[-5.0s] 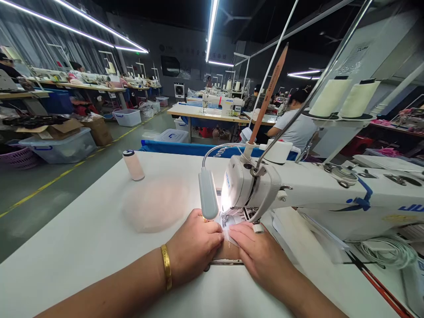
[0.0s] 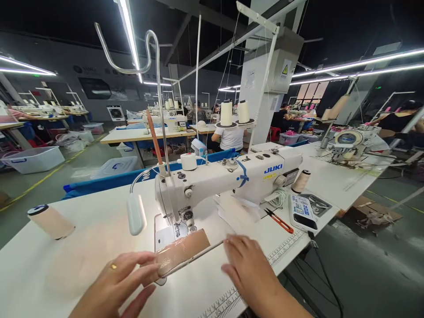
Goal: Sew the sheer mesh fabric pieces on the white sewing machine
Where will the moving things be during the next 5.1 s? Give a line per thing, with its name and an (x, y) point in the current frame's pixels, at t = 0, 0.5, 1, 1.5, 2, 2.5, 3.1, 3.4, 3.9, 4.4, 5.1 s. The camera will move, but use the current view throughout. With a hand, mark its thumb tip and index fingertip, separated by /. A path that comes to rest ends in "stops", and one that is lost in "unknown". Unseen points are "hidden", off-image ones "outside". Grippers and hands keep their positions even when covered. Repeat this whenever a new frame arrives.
sheer pale pink mesh piece: (195, 274) (192, 286) (173, 310) (176, 297) (179, 282) (184, 275) (182, 276) (180, 278) (182, 276) (183, 275) (182, 278)
right hand: (218, 269)/(214, 251) (213, 260)/(210, 260) outside (198, 276)/(195, 280) (187, 266)/(183, 258) (180, 251)/(183, 252) (180, 248)/(183, 257) (179, 249)/(184, 258) (180, 247)/(184, 254) (179, 248)/(184, 253) (181, 248)/(184, 258)

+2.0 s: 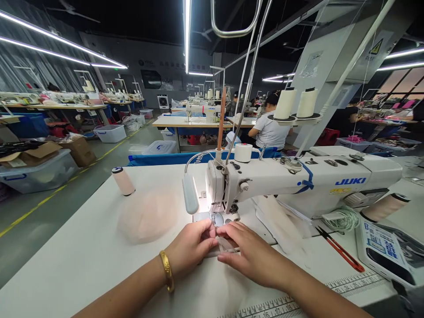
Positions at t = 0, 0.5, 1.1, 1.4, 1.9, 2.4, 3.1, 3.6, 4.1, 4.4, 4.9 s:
right hand: (225, 253)/(222, 244) (218, 236)/(220, 238) (220, 233)/(221, 243) (219, 234)/(222, 244) (219, 232)/(222, 240) (219, 233)/(222, 240) (221, 234)/(222, 244) stops

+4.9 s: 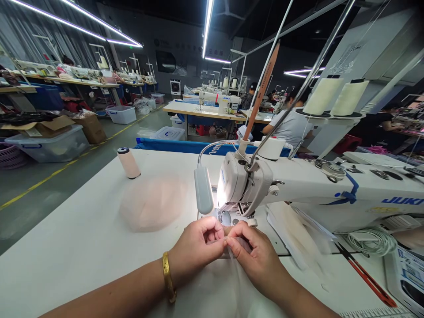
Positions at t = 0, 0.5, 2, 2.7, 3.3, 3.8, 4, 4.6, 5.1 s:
sheer pale pink mesh piece: (229, 271) (226, 262) (225, 245) (227, 225) (225, 246) (225, 242) (225, 237) (223, 223) (222, 237)
left hand: (230, 244)/(219, 244) (216, 230)/(215, 234) (219, 274)/(219, 248) (212, 231)/(215, 235) (218, 252)/(215, 264) (214, 239)/(212, 251) (214, 233)/(213, 245) (213, 223)/(219, 233) (210, 244)/(212, 255)
right hand: (230, 238)/(233, 250) (228, 227)/(228, 235) (232, 237)/(225, 229) (241, 223)/(233, 227) (236, 253)/(237, 262) (239, 245)/(233, 249) (241, 243)/(231, 243) (232, 226)/(228, 233) (235, 246)/(235, 258)

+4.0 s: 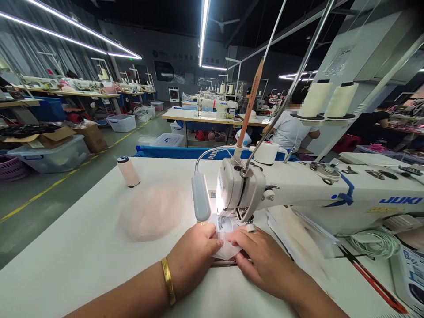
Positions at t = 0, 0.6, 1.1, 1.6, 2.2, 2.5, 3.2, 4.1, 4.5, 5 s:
sheer pale pink mesh piece: (226, 244) (223, 230) (222, 244) (223, 244) (222, 238) (221, 233) (216, 239) (222, 249) (221, 245) (222, 244)
left hand: (214, 240)/(214, 252) (213, 230)/(220, 240) (210, 251)/(213, 264) (213, 246)/(216, 258) (212, 237)/(213, 247) (212, 233)/(212, 240) (220, 247)/(205, 250) (214, 244)/(213, 253) (210, 240)/(214, 249) (213, 245)/(216, 258)
right hand: (242, 249)/(232, 250) (232, 232)/(229, 240) (236, 253)/(236, 266) (238, 247)/(235, 261) (234, 241)/(225, 246) (235, 237)/(224, 236) (232, 251)/(216, 246) (237, 248)/(225, 256) (238, 246)/(228, 255) (240, 248)/(230, 256)

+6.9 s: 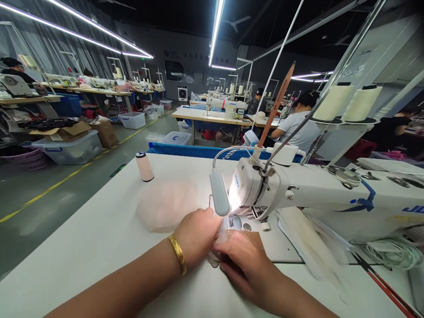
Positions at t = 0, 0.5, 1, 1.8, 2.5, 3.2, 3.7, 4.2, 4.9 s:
sheer pale pink mesh piece: (220, 238) (220, 259) (219, 263) (232, 265) (229, 266) (229, 269) (232, 266) (232, 246) (234, 242)
left hand: (212, 234)/(214, 234) (211, 244)/(212, 245) (229, 246)/(220, 243) (238, 239)/(223, 248) (239, 244)/(233, 235) (234, 240)/(224, 244) (230, 236)/(227, 252) (225, 230)/(229, 241) (241, 278)/(231, 249)
right hand: (227, 260)/(215, 257) (240, 254)/(239, 265) (238, 247)/(237, 251) (239, 238)/(239, 244) (240, 239)/(240, 248) (239, 237)/(242, 247) (242, 235)/(239, 242) (243, 232)/(234, 235) (250, 243)/(235, 239)

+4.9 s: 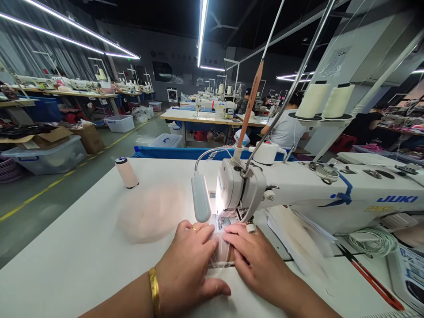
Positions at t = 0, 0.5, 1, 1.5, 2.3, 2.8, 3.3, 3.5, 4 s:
sheer pale pink mesh piece: (222, 247) (222, 236) (224, 247) (222, 240) (222, 235) (220, 232) (215, 244) (206, 244) (226, 246)
left hand: (229, 286)/(219, 255) (215, 240)/(220, 239) (216, 251)/(217, 264) (211, 246)/(219, 251) (209, 238)/(215, 244) (207, 234)/(213, 241) (210, 221)/(213, 227) (203, 221)/(206, 226) (223, 268)/(224, 262)
right hand: (238, 247)/(223, 244) (231, 234)/(229, 243) (235, 251)/(231, 261) (235, 244)/(233, 257) (234, 239)/(221, 242) (235, 238)/(221, 237) (247, 230)/(238, 237) (233, 247)/(222, 251) (243, 241)/(231, 243)

